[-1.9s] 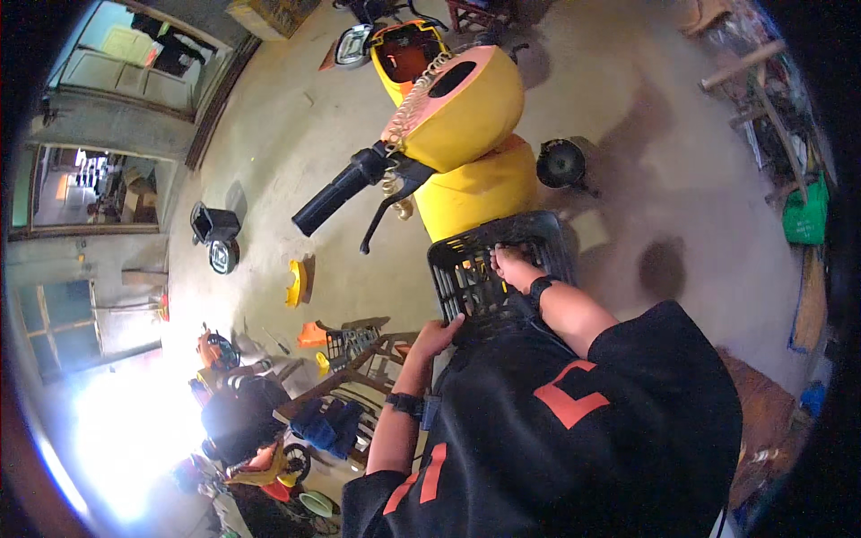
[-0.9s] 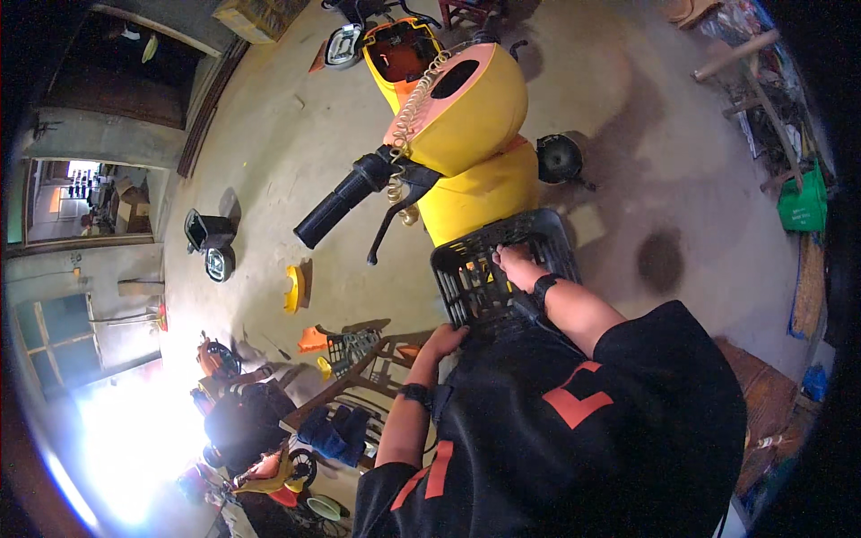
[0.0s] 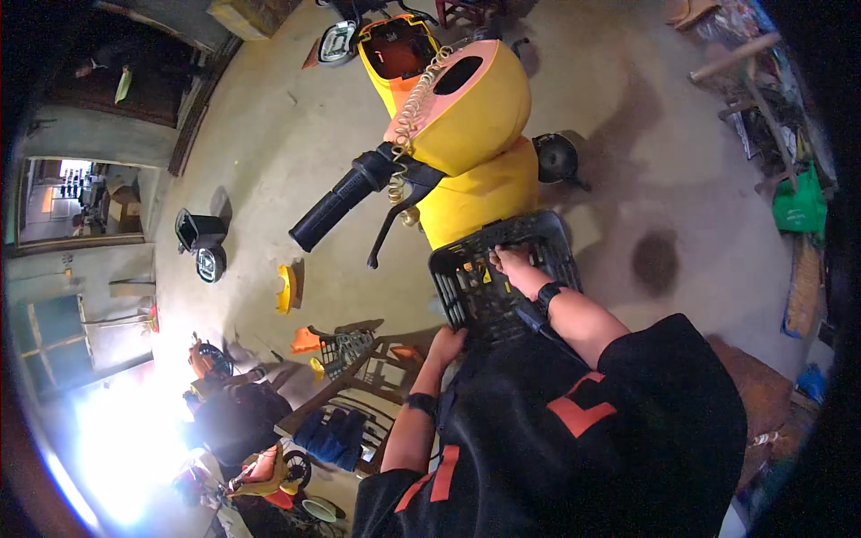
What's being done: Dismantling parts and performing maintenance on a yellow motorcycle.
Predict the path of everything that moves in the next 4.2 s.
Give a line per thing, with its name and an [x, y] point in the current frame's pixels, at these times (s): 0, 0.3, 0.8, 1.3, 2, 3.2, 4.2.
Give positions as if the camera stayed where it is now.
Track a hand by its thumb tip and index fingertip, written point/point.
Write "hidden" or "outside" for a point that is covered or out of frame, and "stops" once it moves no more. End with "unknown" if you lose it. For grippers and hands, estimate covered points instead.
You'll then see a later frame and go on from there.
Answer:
black plastic basket: [503, 276] [503, 276] [507, 286] [512, 287] [518, 285] [502, 274] [505, 272]
small metal bolt: [496, 249] [495, 253] [499, 260] [504, 270] hidden hidden [495, 246]
right hand: [495, 245]/[493, 250] [497, 249]/[495, 252] [500, 258]/[499, 261] [506, 265]/[508, 262] [507, 252]/[507, 254] [492, 250]/[487, 260] [487, 259]/[495, 252]

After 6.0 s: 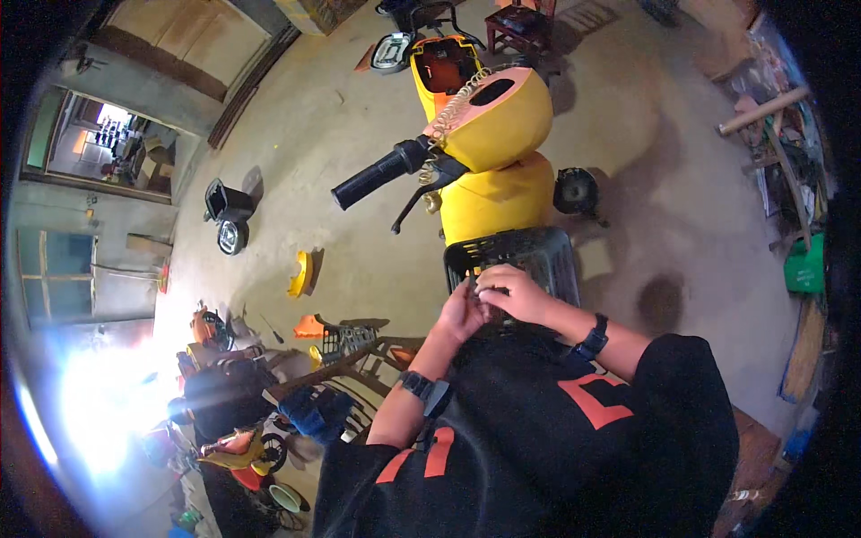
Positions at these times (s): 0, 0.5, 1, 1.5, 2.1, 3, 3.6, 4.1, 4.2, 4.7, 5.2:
small metal bolt: [475, 286] [517, 253] [508, 247] [507, 247] [508, 254] hidden hidden [510, 253] [507, 250] [505, 245] [502, 246]
left hand: [469, 277]/[489, 284] [460, 284]/[453, 294] [469, 295]/[465, 304] [467, 293]/[464, 305] [469, 300]/[466, 308] [471, 302]/[466, 297] [472, 306]/[467, 313] [469, 296]/[461, 306] [467, 296]/[460, 306] stops
right hand: [489, 293]/[486, 288] [519, 250]/[513, 252] [508, 248]/[506, 257] [508, 245]/[508, 247] [513, 250]/[510, 257] [516, 254]/[517, 250] [517, 255]/[514, 258] [515, 247]/[513, 252] [509, 247]/[508, 251] [504, 242]/[504, 246] [497, 244]/[498, 251]

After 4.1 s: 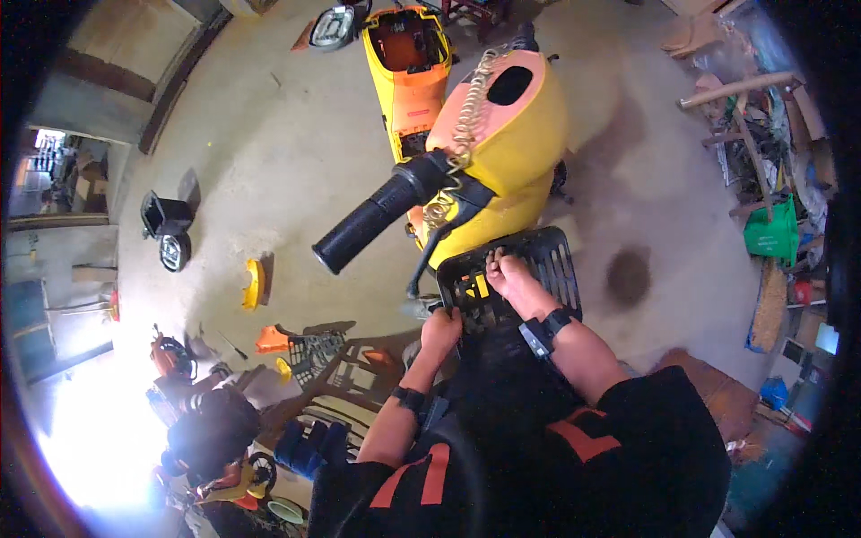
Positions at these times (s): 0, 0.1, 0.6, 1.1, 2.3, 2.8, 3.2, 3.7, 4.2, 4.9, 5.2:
black plastic basket: [506, 288] [505, 286] [499, 282] [495, 279] [501, 278] [502, 276] [501, 277] [495, 276] [488, 281] [511, 298] [511, 298]
small metal bolt: [492, 254] [488, 251] [486, 246] [482, 247] [490, 241] [487, 243] [485, 240] [480, 241] [479, 246] [498, 328] [518, 359]
left hand: [456, 309]/[447, 319] [455, 310]/[446, 320] [453, 312]/[441, 321] [448, 310]/[437, 320] [452, 306]/[442, 317] [457, 305]/[446, 317] [454, 302]/[442, 312] [447, 302]/[437, 310] [448, 317]/[436, 327] [495, 331]/[504, 319] [520, 354]/[530, 355]
right hand: [497, 246]/[495, 253] [489, 247]/[490, 252] [485, 242]/[486, 247] [478, 245]/[479, 253] [492, 240]/[491, 242] [487, 241]/[484, 244] [481, 241]/[480, 250] [477, 242]/[476, 246] [483, 243]/[478, 248] [510, 337]/[506, 323] [521, 375]/[525, 362]

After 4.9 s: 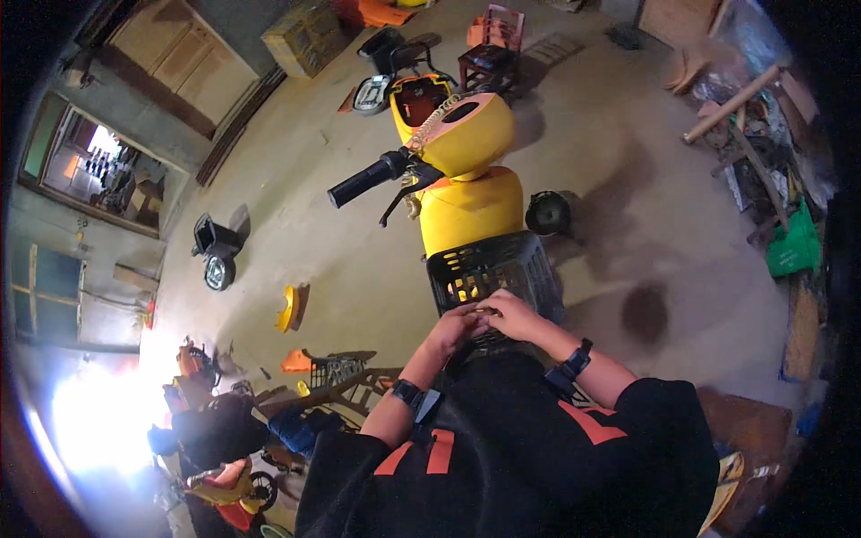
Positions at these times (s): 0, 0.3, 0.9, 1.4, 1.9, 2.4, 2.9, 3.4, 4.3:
small metal bolt: [479, 311] [499, 343] [506, 326] [552, 306] [547, 342] [528, 332] [492, 267] [483, 272] hidden
left hand: [477, 314]/[486, 306] [502, 340]/[512, 342] [502, 329]/[512, 332] [549, 309]/[557, 312] [542, 344]/[546, 342] [531, 336]/[527, 331] [492, 266]/[490, 268] [481, 270]/[481, 272] [479, 269]/[479, 274]
right hand: [488, 316]/[484, 305] [500, 355]/[504, 344] [510, 335]/[513, 323] [564, 305]/[559, 300] [600, 275]/[596, 272] [538, 235]/[533, 225] [561, 207]/[558, 206] [545, 205]/[545, 204] [530, 248]/[523, 250]

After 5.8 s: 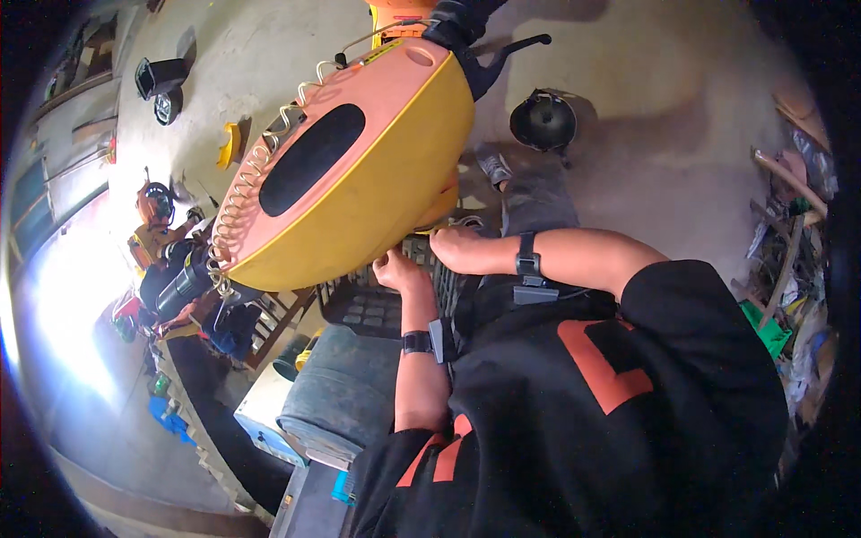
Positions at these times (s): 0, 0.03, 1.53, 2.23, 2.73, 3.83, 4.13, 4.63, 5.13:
left hand: [383, 241]/[384, 239] [382, 242]/[383, 239] [381, 239]/[390, 246] [377, 243]/[382, 239] [375, 240]/[383, 242] [394, 222]/[404, 222] [389, 221]/[407, 219] [388, 224]/[399, 230] [395, 224]/[396, 226]
right hand: [448, 251]/[448, 246] [449, 252]/[449, 247] [449, 252]/[450, 248] [441, 246]/[416, 230] [438, 246]/[416, 228] [443, 230]/[441, 217] stops

